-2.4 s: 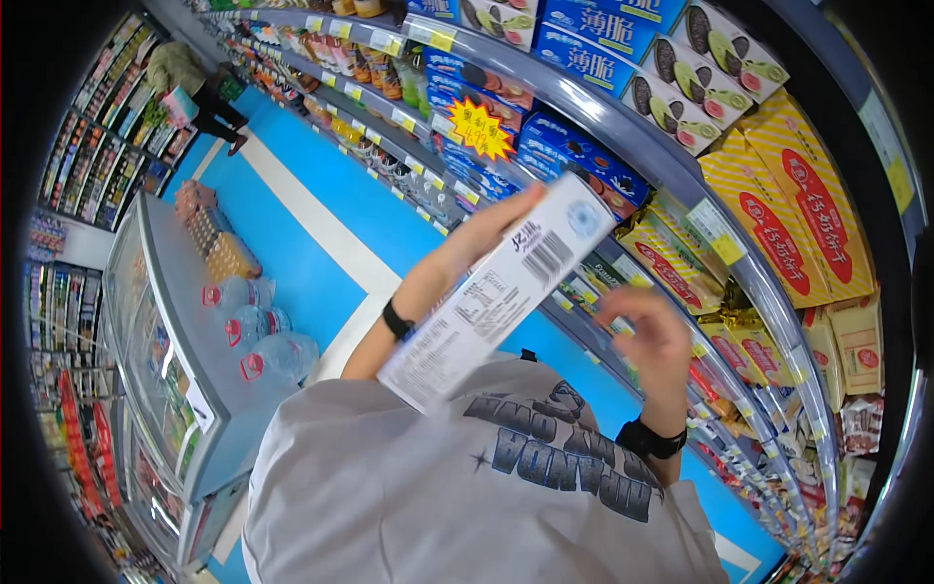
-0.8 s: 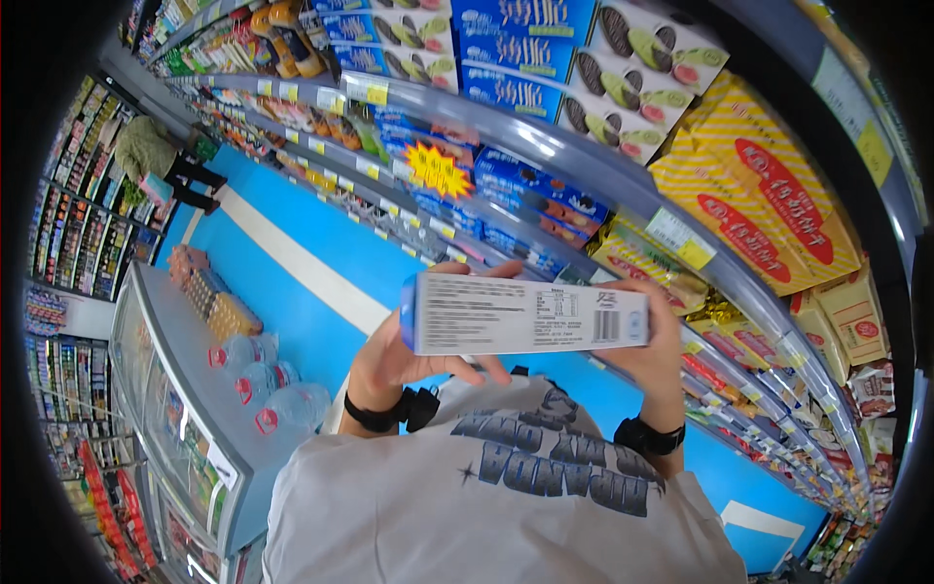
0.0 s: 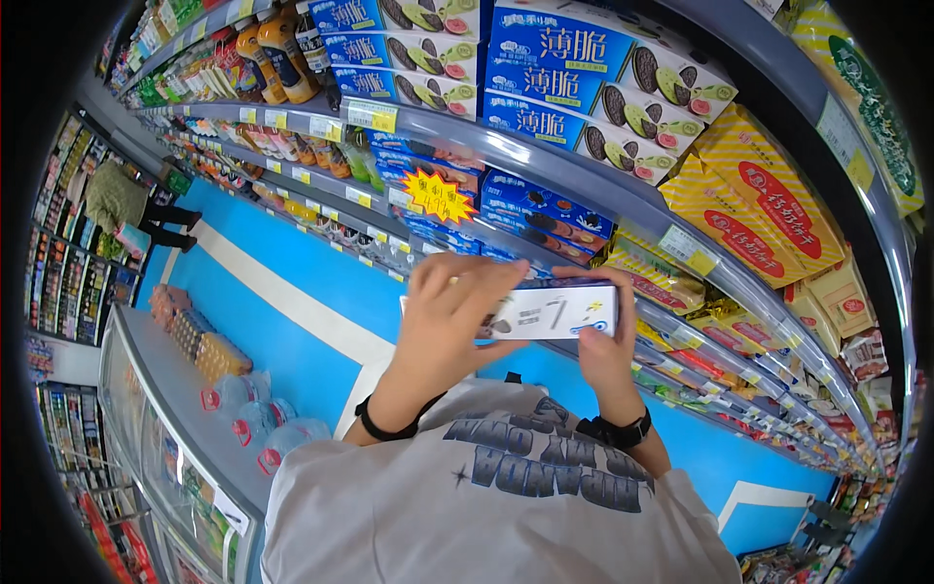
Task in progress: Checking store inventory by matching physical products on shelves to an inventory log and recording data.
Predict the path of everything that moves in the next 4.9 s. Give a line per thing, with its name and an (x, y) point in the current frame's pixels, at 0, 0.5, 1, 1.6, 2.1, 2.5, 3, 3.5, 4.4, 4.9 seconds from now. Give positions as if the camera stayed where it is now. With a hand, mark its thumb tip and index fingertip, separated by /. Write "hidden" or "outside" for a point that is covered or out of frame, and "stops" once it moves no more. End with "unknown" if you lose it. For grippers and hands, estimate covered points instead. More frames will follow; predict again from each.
blue and white vanilla Oreo Thins box: (518, 311) (499, 290) (504, 281) (491, 328) (508, 340) (530, 419) (548, 354) hidden hidden hidden
left hand: (515, 340)/(524, 272) (420, 299)/(410, 251) (406, 267)/(408, 230) (481, 196)/(542, 223) (522, 217)/(601, 237) (608, 360)/(618, 386) (477, 360)/(511, 302) (379, 131)/(419, 124) (338, 164)/(363, 162) outside
right hand: (572, 331)/(583, 274) (596, 300)/(598, 248) (578, 327)/(596, 269) (603, 373)/(598, 314) (640, 366)/(631, 314) (607, 432)/(594, 374) (597, 432)/(616, 361) unknown

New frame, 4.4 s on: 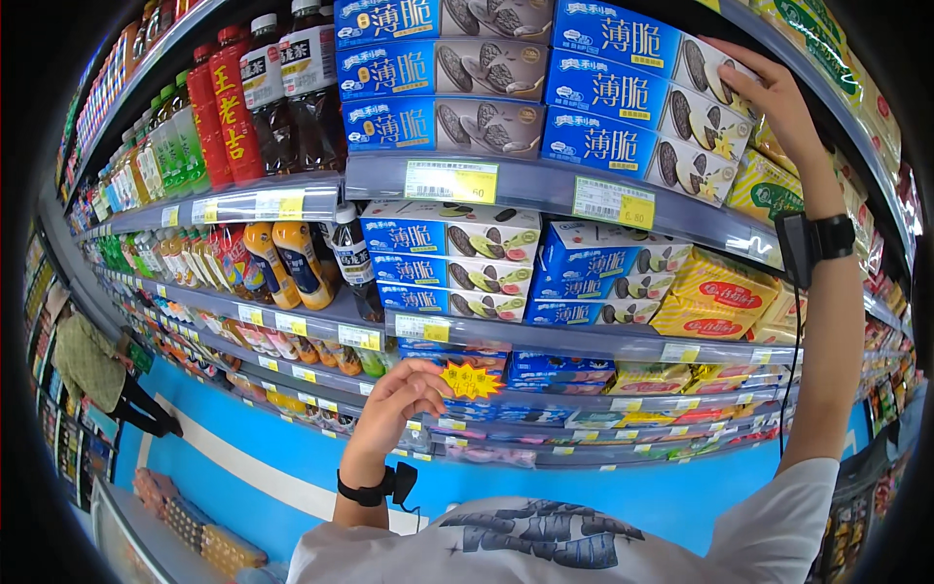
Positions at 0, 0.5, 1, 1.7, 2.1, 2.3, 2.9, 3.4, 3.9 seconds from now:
blue and brown Oreo Thins box: (444, 15) (444, 15) (448, 13) (313, 31) (364, 362) (453, 421) (538, 444) (579, 425) (576, 431)
left hand: (420, 378)/(436, 372) (321, 180)/(337, 148) (394, 46)/outside (304, 79)/(254, 28) (440, 404)/(401, 344) (530, 446)/(496, 374) (508, 496)/(461, 423) (566, 516)/(509, 432) (537, 497)/(488, 448)
right hand: (724, 71)/(703, 45) (733, 81)/(725, 45) (726, 94)/(720, 52) (725, 95)/(717, 48) (722, 273)/(718, 208) (554, 457)/(533, 376) (592, 446)/(598, 375) (640, 412)/(617, 331) (646, 398)/(625, 356)

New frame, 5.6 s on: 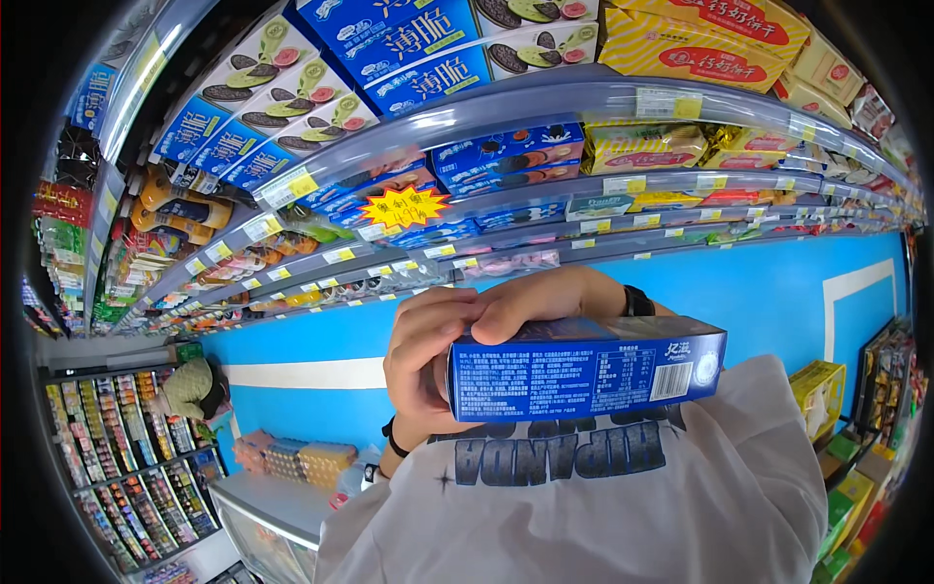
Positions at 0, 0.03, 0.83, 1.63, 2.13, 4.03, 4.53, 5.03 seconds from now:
blue and brown Oreo Thins box: (584, 372) (586, 373) (647, 379) (721, 359) (745, 373) (745, 311) (728, 310) (734, 388)
left hand: (531, 378)/(451, 320) (531, 377)/(454, 320) (592, 376)/(550, 312) (672, 382)/(664, 340) (692, 398)/(683, 356) (683, 317)/(659, 254) (767, 358)/(760, 276) (749, 429)/(772, 396)
right hand: (477, 329)/(457, 353) (481, 327)/(460, 350) (559, 314)/(530, 337) (675, 327)/(629, 323) (725, 378)/(696, 347) (752, 268)/(723, 263) (749, 260)/(708, 249) (713, 342)/(684, 337)

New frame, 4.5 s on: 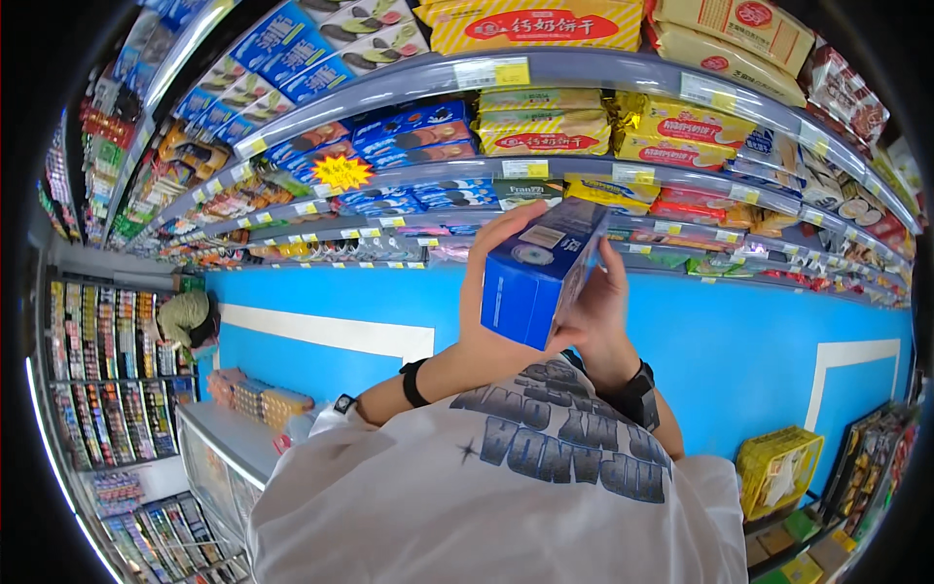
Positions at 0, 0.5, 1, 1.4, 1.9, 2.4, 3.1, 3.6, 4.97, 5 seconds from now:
blue and brown Oreo Thins box: (544, 270) (546, 364) (582, 323) (576, 301) (421, 250) (274, 221) (263, 208) (219, 182) hidden hidden
left hand: (582, 332)/(528, 211) (533, 409)/(525, 356) (571, 379)/(547, 310) (575, 338)/(549, 280) (484, 261)/(437, 181) (241, 264)/(258, 231) (258, 255)/(230, 216) (209, 230)/(188, 206) unknown
right hand: (609, 232)/(562, 217) (556, 318)/(520, 304) (562, 288)/(532, 290) (546, 261)/(520, 285) (486, 223)/(448, 199) (306, 142)/(295, 169) (290, 178)/(292, 139) (260, 140)/(253, 105) unknown

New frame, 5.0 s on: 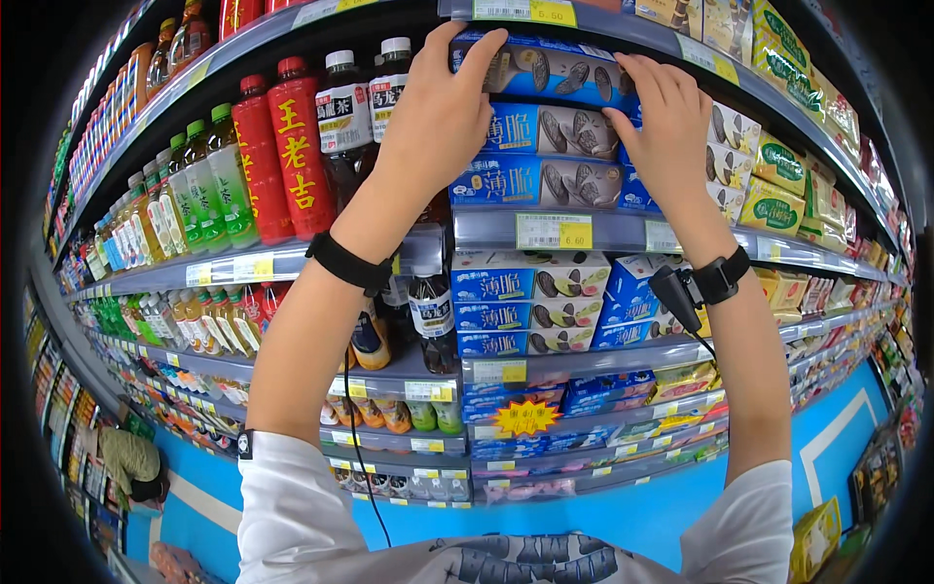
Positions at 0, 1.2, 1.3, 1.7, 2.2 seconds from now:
left hand: (486, 97)/(500, 35) (498, 99)/(494, 37) (468, 118)/(452, 42) (404, 266)/(387, 211) outside
right hand: (614, 109)/(621, 58) (616, 95)/(615, 39) (627, 107)/(611, 58) (587, 107)/(579, 22) (501, 505)/(481, 506)

